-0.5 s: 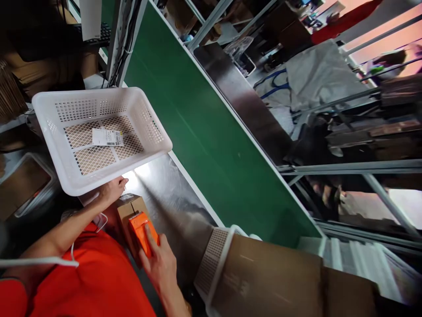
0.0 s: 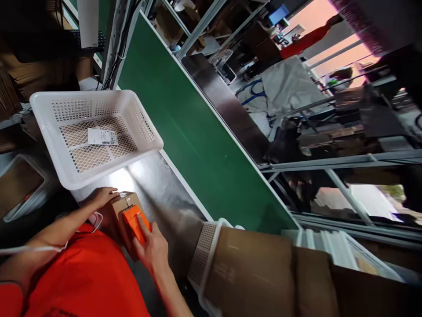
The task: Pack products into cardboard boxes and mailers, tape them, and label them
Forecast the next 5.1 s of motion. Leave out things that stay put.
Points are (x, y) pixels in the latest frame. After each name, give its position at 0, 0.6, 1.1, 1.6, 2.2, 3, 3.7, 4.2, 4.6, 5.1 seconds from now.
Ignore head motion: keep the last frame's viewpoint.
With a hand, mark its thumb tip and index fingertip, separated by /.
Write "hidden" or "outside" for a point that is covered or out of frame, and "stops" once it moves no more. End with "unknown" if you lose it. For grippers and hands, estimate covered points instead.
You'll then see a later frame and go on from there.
small cardboard box: (127, 218) (135, 215) (144, 232) (147, 227) (140, 223) (140, 228) (140, 228) (141, 234) (150, 228) (154, 209)
orange tape dispenser: (136, 224) (133, 222) (144, 249) (156, 266) (157, 264) (136, 265) (137, 255) (135, 249) (135, 253) (149, 217)
left hand: (118, 194)/(119, 194) (140, 190)/(126, 195) (145, 210)/(146, 198) (148, 208)/(146, 197) (121, 221)/(145, 203) (150, 250)/(140, 248) (158, 199)/(152, 202) (139, 218)/(143, 209) (127, 232)/(146, 205) (128, 214)/(150, 190)
right hand: (138, 236)/(137, 215) (137, 241)/(138, 219) (146, 272)/(147, 243) (154, 281)/(152, 260) (152, 266)/(151, 250) (132, 284)/(144, 264) (129, 267)/(144, 255) (129, 261)/(142, 248) (131, 268)/(142, 253) (145, 226)/(153, 215)

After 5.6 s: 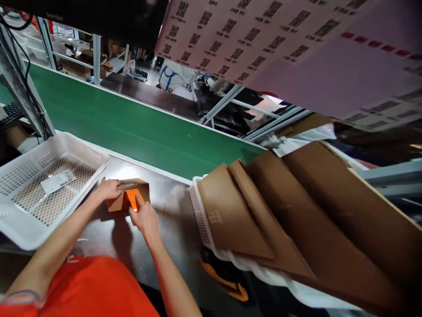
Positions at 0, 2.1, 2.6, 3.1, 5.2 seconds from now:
small cardboard box: (127, 194) (136, 218) stops
orange tape dispenser: (134, 199) hidden hidden (188, 260) (188, 260)
white shipping label: (58, 181) (60, 183) (70, 163) (117, 263) (123, 268)
left hand: (122, 200)/(122, 185) (60, 188)/(58, 177) (65, 169)/(69, 173) unknown

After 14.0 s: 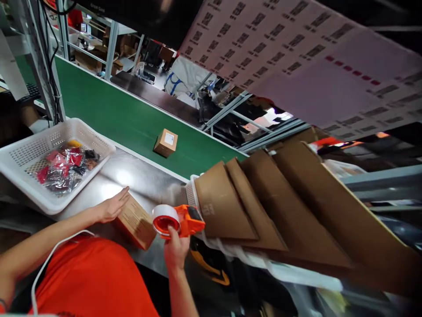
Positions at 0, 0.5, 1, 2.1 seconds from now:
orange tape dispenser: (178, 221) (145, 222) (145, 222) (140, 223)
oblong cardboard box: (135, 221) (133, 223) hidden (126, 221)
right hand: (170, 224)/(177, 212) (152, 234)/(143, 213) (153, 236)/(145, 215) (147, 237)/(140, 215)

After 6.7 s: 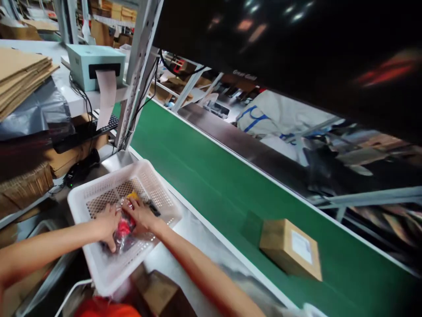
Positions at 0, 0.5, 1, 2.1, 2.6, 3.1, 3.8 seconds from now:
bunch of red and black bagged products: (125, 225) (124, 228) (129, 217) (165, 313) outside outside outside
left hand: (113, 256)/(124, 213) (116, 256)/(122, 223) (114, 244)/(112, 234) outside/(169, 315) (170, 262)/(169, 255) (134, 215)/(135, 213) (152, 221)/(151, 217)
right hand: (134, 234)/(121, 204) (135, 226)/(129, 207) (151, 198)/(151, 196) unknown

